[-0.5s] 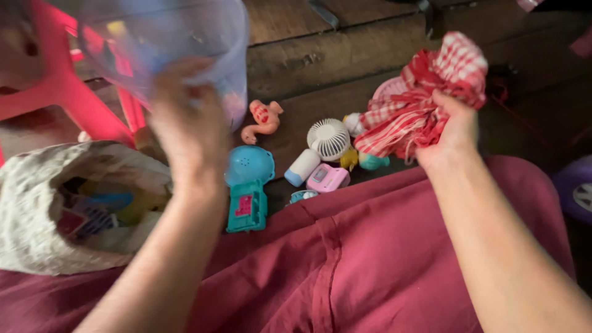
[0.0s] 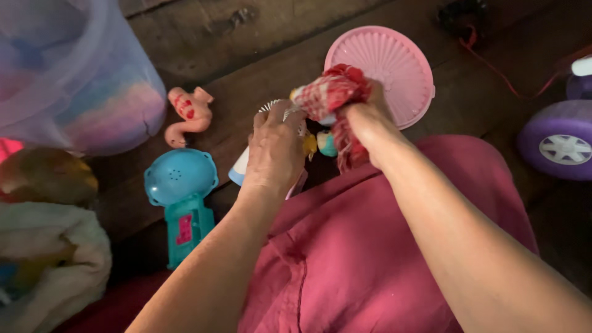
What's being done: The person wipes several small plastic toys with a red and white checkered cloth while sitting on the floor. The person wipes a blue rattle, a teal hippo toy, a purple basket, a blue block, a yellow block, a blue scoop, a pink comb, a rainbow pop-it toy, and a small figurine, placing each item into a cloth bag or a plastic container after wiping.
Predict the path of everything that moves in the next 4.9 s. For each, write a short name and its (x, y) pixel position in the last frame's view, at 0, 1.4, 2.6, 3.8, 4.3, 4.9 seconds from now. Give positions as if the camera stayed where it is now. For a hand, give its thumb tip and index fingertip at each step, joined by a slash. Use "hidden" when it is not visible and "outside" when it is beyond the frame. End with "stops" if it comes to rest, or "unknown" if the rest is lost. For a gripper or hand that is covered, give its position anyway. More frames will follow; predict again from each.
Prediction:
red and white checkered cloth: (337, 100) (287, 129) (272, 167) (280, 125) (229, 131) (215, 141)
teal-haired doll in yellow dress: (318, 144) (225, 149) (165, 170) (238, 204) (226, 203) (203, 192)
left hand: (299, 141)/(305, 116) (194, 109)/(217, 97) (151, 155)/(133, 126) (236, 180)/(221, 148) (197, 169)/(234, 156) (218, 188)/(208, 149)
right hand: (342, 103)/(344, 93) (300, 139)/(298, 58) (269, 170)/(267, 130) (282, 116)/(261, 110) (238, 138)/(227, 122) (226, 147)/(211, 130)

